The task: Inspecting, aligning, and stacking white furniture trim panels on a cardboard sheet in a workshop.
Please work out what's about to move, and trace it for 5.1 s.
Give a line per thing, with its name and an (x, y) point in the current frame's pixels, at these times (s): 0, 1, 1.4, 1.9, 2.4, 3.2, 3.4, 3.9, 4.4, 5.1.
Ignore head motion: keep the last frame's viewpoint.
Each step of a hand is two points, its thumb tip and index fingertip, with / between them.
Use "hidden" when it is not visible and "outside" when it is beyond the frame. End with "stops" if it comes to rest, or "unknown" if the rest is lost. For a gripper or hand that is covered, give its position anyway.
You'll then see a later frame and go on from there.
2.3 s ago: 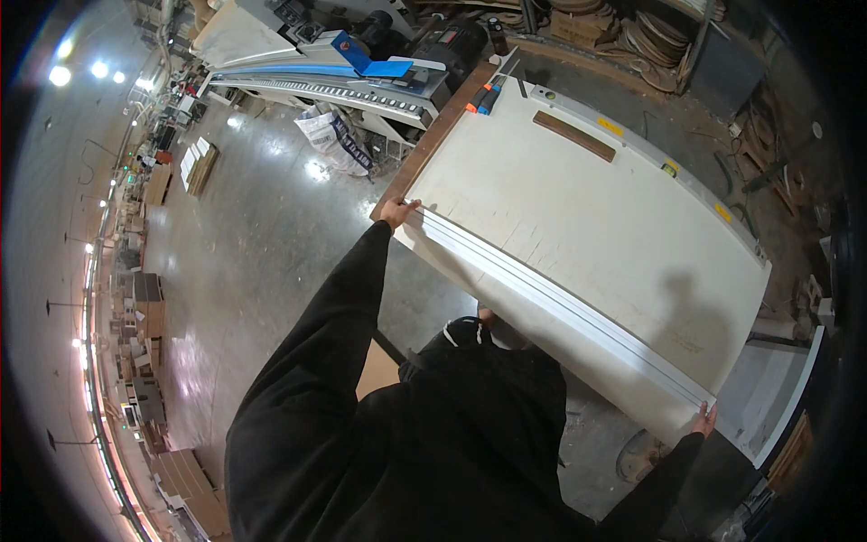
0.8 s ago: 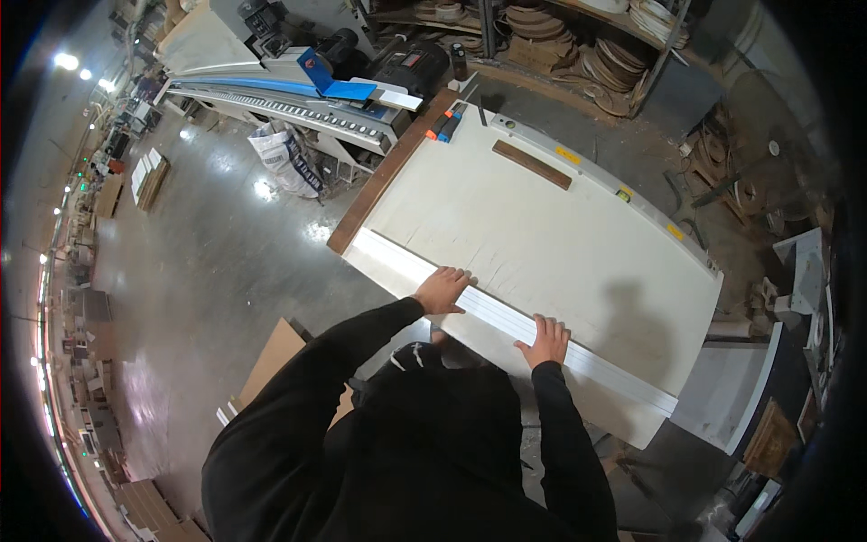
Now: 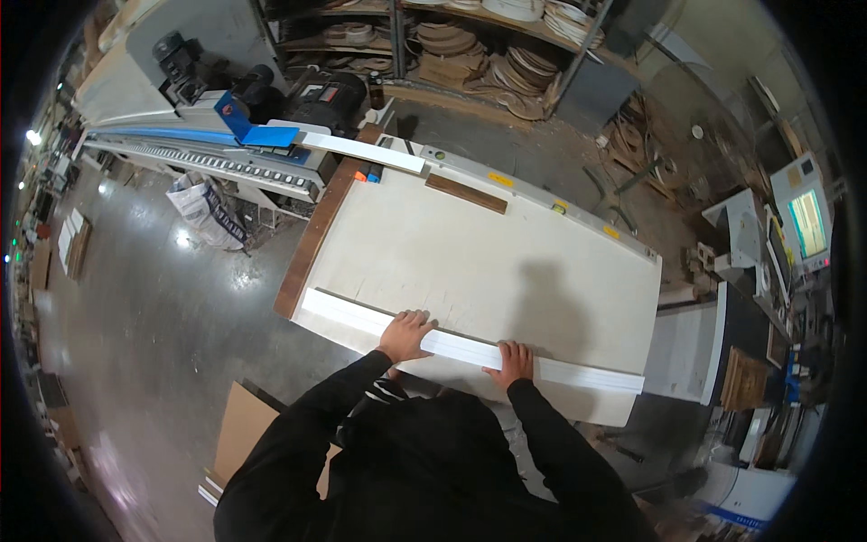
bundle of white trim panels: (463, 348) (501, 359) (504, 355) (505, 356) (496, 358) (510, 360) (506, 359) (497, 353) (482, 351) (496, 351)
long white trim panel: (355, 149) (355, 149) (446, 176) (458, 176) (546, 291) (571, 368) (578, 366) (577, 363) (557, 358) (569, 361)
left hand: (430, 353)/(436, 323) (428, 288)/(433, 261) (390, 167)/(395, 139) (409, 190)/(416, 172) (471, 277)/(476, 251) (407, 319)/(408, 310) (323, 281)/(312, 267) (308, 275)/(303, 281) (307, 273)/(295, 273) (298, 265)/(293, 268)
right hand: (486, 370)/(501, 345) (477, 366)/(492, 340) (476, 367)/(490, 342) (472, 365)/(490, 342) (473, 369)/(487, 342) (504, 362)/(525, 338) (595, 365)/(619, 357) (615, 363)/(644, 362) (624, 368)/(641, 370) (625, 369)/(634, 370)

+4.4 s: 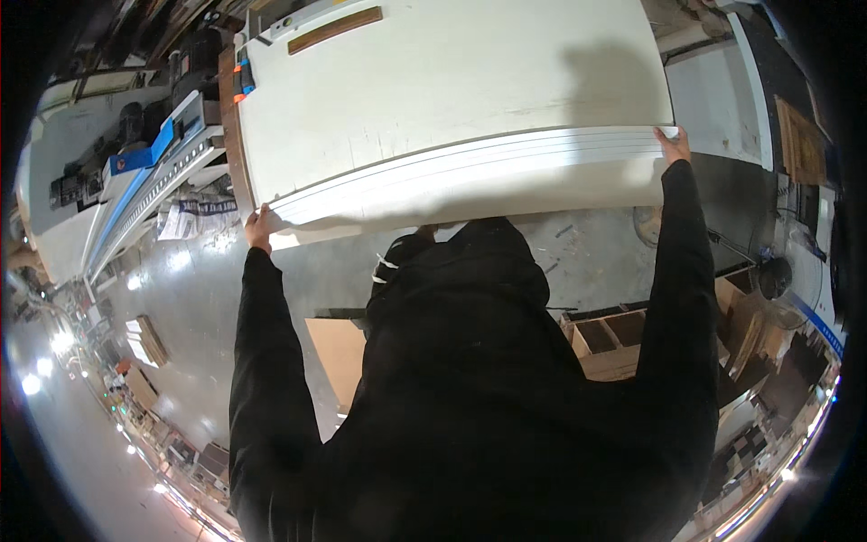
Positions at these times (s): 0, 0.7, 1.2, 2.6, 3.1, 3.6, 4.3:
bundle of white trim panels: (461, 165) (476, 158) (485, 159) (456, 167) (450, 165) (411, 212) (318, 298)
long white trim panel: (458, 150) (477, 144) (484, 145) hidden hidden hidden hidden
left hand: (265, 202)/(263, 208) (254, 203)/(256, 207) (261, 204)/(269, 207) (330, 270)/(328, 264) (342, 281)/(336, 276) (423, 247)/(424, 231) (351, 353)/(375, 297)
right hand: (652, 126)/(677, 125) (655, 127)/(668, 126) (665, 130)/(674, 127) (501, 175)/(487, 138) (507, 173)/(490, 135) (495, 243)/(488, 206) (414, 330)/(416, 291)

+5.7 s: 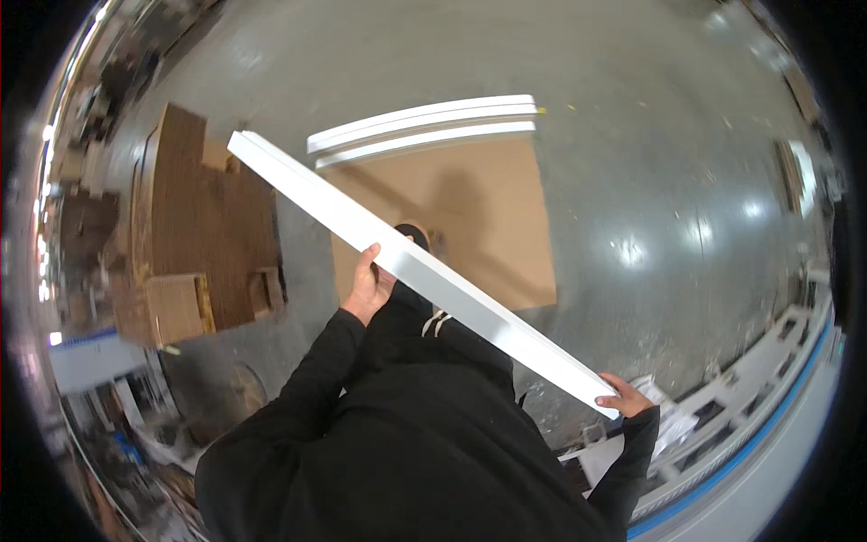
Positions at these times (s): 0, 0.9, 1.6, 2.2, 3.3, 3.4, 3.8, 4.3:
bundle of white trim panels: (424, 275) (431, 161) (440, 152) (456, 136) (411, 139) (413, 141) (436, 180) (430, 143)
left hand: (375, 242)/(396, 235) (393, 167)/(402, 174) (403, 155)/(408, 162) (392, 146)/(404, 157) (308, 167)/(302, 177) (309, 169)/(304, 178) unknown
right hand: (595, 402)/(599, 377) (606, 180)/(609, 183) (564, 158)/(564, 163) (539, 134)/(543, 139) (569, 127)/(570, 133) (568, 128)/(571, 133) (561, 130)/(564, 134) (562, 128)/(562, 134)

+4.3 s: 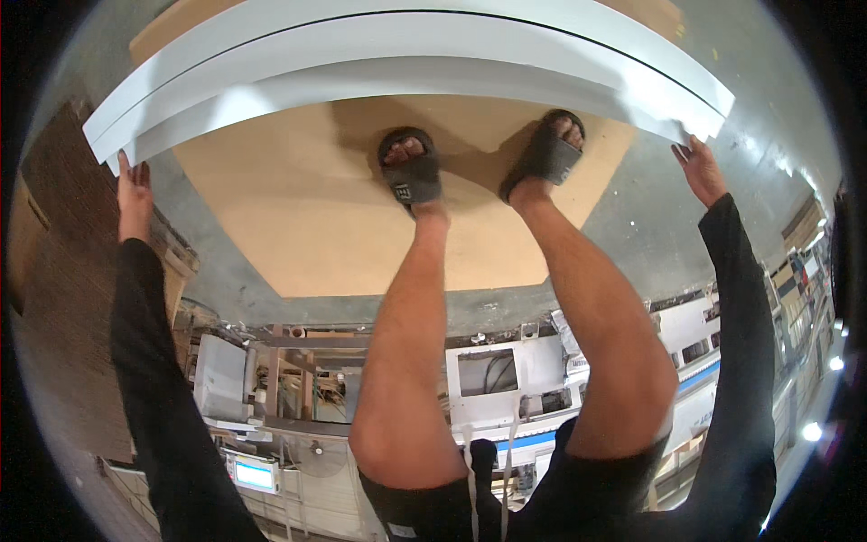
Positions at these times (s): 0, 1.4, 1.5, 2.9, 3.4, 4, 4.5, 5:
bundle of white trim panels: (406, 76) (380, 81) (381, 73) (369, 71) (330, 73) stops
left hand: (121, 153)/(131, 154) (285, 115)/(320, 87) (257, 114)/(295, 81) (353, 87)/(382, 57) (341, 193)/(358, 186) (363, 415)/(366, 394) (443, 425)/(448, 410) (421, 424)/(429, 414)
right hand: (699, 136)/(686, 124) (510, 122)/(533, 97) (423, 25)/(435, 8) outside (766, 78)/(760, 69) (700, 342)/(696, 310) (815, 227)/(799, 200) (669, 447)/(654, 421)

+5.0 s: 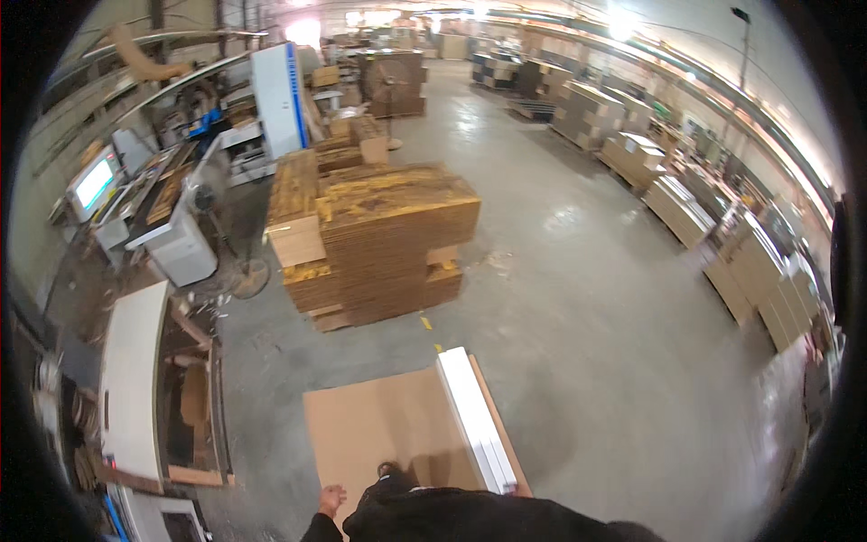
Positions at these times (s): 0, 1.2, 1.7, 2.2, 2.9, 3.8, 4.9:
left hand: (338, 482)/(344, 486) (257, 458)/(264, 454) (223, 426)/(216, 431) (179, 422)/(178, 432) (146, 418)/(151, 448) (147, 433)/(152, 450) (147, 433)/(153, 450)
right hand: (498, 485)/(496, 479) (356, 360)/(356, 361) (267, 343)/(265, 337) (232, 343)/(229, 339) (150, 345)/(147, 335) (149, 346)/(146, 336) (157, 341)/(160, 338)

